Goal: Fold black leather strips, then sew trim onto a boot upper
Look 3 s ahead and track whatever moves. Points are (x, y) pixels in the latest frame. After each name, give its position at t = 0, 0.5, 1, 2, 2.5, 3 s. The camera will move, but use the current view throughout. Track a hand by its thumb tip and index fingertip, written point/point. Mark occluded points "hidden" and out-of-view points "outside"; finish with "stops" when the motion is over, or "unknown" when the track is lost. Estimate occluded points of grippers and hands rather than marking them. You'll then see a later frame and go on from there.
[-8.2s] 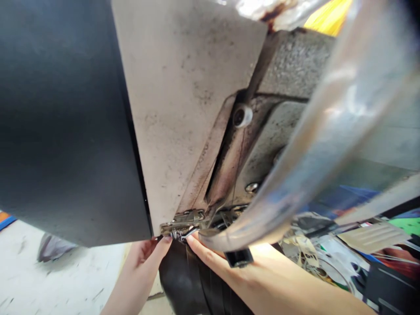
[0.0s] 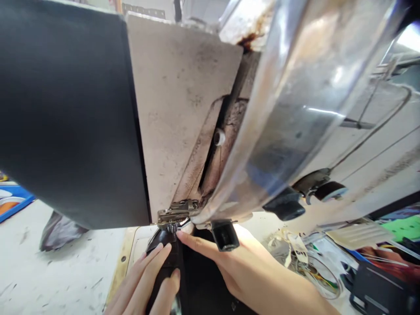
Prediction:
black leather boot upper with trim: (196, 280) (194, 280) (193, 286) (169, 301) (166, 296) (175, 290)
right hand: (226, 252)/(180, 235) (225, 250)/(181, 226) (226, 252)/(180, 230) (190, 263)/(179, 256) (188, 275)/(175, 264) (195, 267)/(180, 259)

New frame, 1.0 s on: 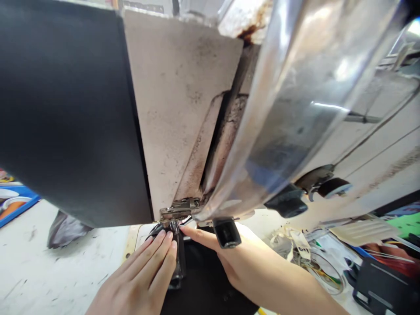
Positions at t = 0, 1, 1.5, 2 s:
black leather boot upper with trim: (196, 282) (173, 295) (170, 291) (178, 286)
left hand: (151, 275)/(177, 247) (156, 256)/(168, 248) (150, 283)/(170, 263) unknown
right hand: (228, 249)/(183, 227) (193, 259)/(182, 253) (191, 271)/(178, 260) (197, 263)/(183, 255)

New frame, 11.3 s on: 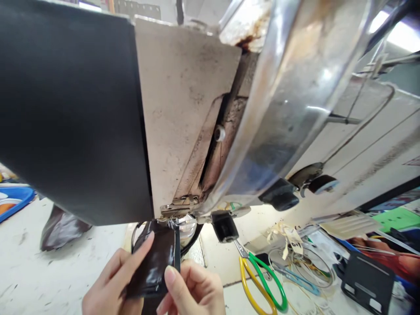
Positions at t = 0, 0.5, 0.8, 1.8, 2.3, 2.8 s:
black leather boot upper with trim: (156, 267) (158, 280) (155, 284) (160, 288) (150, 285) (158, 282)
left hand: (149, 266)/(149, 234) (149, 280)/(165, 248) (135, 265)/(165, 248) (148, 265)/(172, 242) (147, 243)/(158, 234) (158, 224)/(155, 224)

